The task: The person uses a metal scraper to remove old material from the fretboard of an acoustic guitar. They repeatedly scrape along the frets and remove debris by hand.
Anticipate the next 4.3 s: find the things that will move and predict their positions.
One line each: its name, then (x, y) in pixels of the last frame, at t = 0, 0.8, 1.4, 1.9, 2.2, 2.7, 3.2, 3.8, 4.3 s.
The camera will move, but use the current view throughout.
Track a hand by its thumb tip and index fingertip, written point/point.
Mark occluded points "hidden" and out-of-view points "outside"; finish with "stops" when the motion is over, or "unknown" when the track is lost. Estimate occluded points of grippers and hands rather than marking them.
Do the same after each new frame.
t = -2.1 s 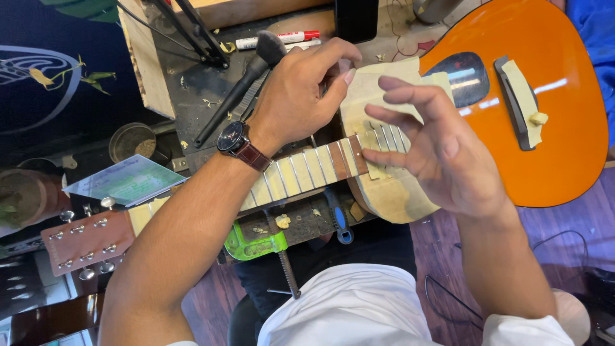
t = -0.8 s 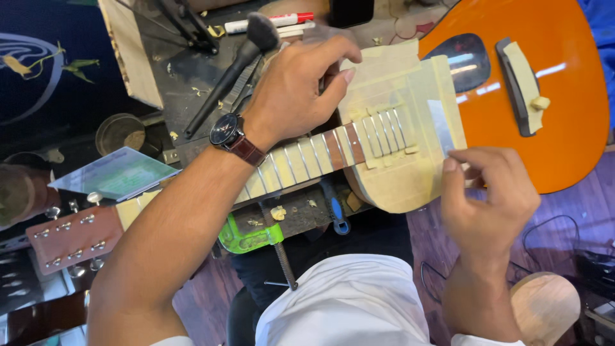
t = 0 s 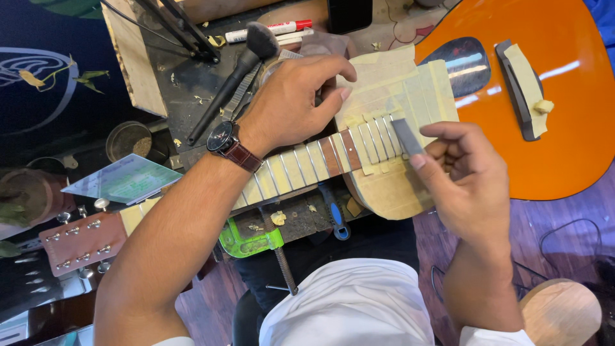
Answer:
flat metal scraper blade: (410, 144) (370, 141) (366, 140) (370, 156) (376, 169) (377, 177) stops
left hand: (343, 92)/(350, 84) (351, 121)/(324, 108) stops
right hand: (415, 157)/(425, 132) (380, 154)/(373, 135) (379, 151)/(364, 136) (387, 167)/(368, 151) (388, 180)/(374, 163) (389, 192)/(381, 169) (393, 193)/(383, 173) stops

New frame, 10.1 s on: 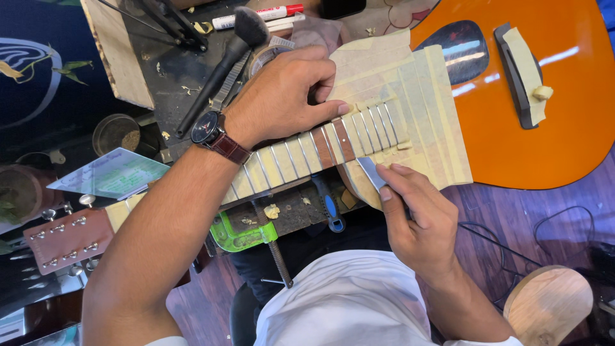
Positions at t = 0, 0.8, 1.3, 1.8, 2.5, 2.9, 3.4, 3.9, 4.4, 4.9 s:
flat metal scraper blade: (374, 176) (388, 174) (431, 150) (431, 153) (428, 155) (424, 156) (406, 144) (398, 132) (398, 116) (400, 118)
left hand: (346, 110)/(315, 100) (345, 110)/(314, 101) (357, 158)/(342, 180) (362, 170)/(354, 174) (351, 167)/(346, 171) (357, 165)/(350, 170) (352, 162)/(352, 165) (357, 167)/(348, 168) (350, 160)/(351, 157) (353, 165)/(357, 160)
right hand: (387, 187)/(382, 170) (399, 186)/(402, 162) (436, 165)/(434, 156) (440, 170)/(432, 160) (439, 172)/(430, 163) (433, 172)/(424, 164) (407, 164)/(401, 145) (390, 166)/(396, 127) (371, 163)/(393, 112) (379, 165)/(397, 115)

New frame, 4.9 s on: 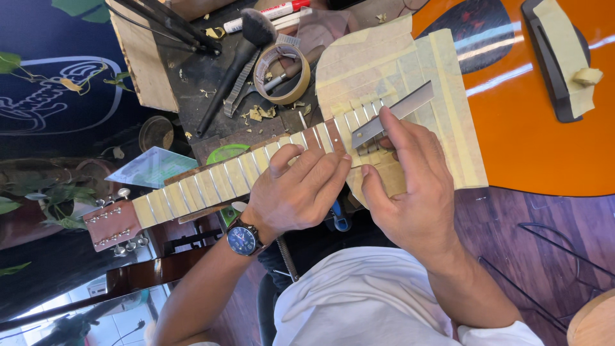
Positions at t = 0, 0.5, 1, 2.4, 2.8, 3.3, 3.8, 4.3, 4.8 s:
flat metal scraper blade: (392, 114) (388, 113) (389, 112) (397, 143) (372, 170) stops
right hand: (373, 165)/(386, 112) (364, 161)/(379, 112) (366, 163)/(381, 110) (392, 162)/(393, 155) (384, 183)/(376, 159) (384, 184)/(372, 162) stops

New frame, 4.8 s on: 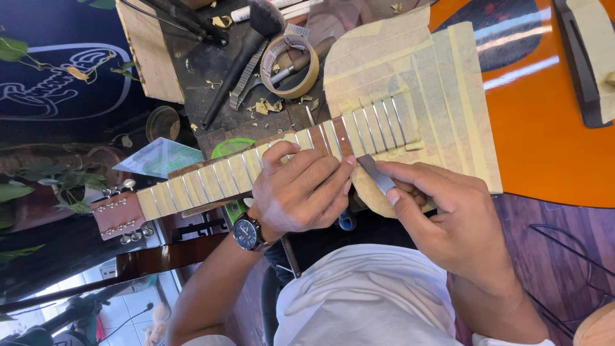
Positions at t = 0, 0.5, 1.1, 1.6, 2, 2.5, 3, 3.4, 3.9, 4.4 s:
flat metal scraper blade: (379, 176) (380, 175) (380, 175) (379, 175) (378, 173) (390, 154) (391, 153) (392, 152) (399, 144) (386, 143)
left hand: (347, 179)/(353, 163) (345, 181)/(351, 162) (344, 181)/(352, 161) (344, 184)/(353, 162) (344, 179)/(352, 157) (359, 160)/(346, 144) (334, 117)/(330, 130) (311, 77)/(304, 89) (290, 60)/(262, 76) (312, 86)/(278, 84)
right hand: (392, 191)/(378, 165) (396, 187)/(381, 165) (397, 187)/(381, 165) (396, 187)/(379, 165) (393, 189)/(382, 164) (402, 171)/(402, 145) (404, 169)/(403, 143) (404, 168)/(403, 142) (397, 166)/(413, 131) (393, 165)/(400, 136)

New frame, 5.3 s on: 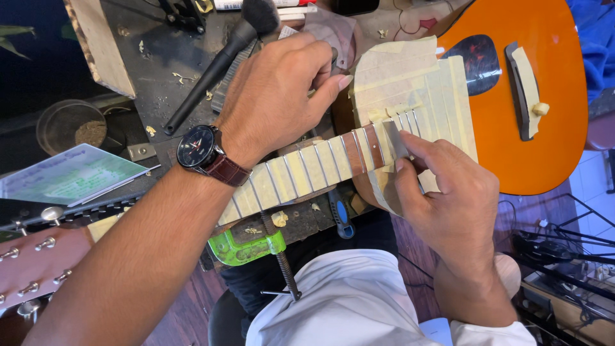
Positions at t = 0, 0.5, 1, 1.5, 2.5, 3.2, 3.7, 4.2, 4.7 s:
flat metal scraper blade: (397, 144) (394, 142) (394, 149) (403, 178) (428, 181) (457, 134) stops
left hand: (342, 80)/(312, 88) (342, 80)/(314, 89) (341, 80)/(313, 88) (342, 80)/(313, 90) (355, 97)/(334, 87) (392, 144)/(383, 162) (419, 158)/(392, 169) (426, 148)/(400, 163) (419, 164)/(396, 170)
right hand: (409, 159)/(401, 140) (406, 157)/(400, 138) (408, 169)/(397, 148) (413, 193)/(404, 177) (438, 197)/(440, 180) (460, 147)/(467, 128) stops

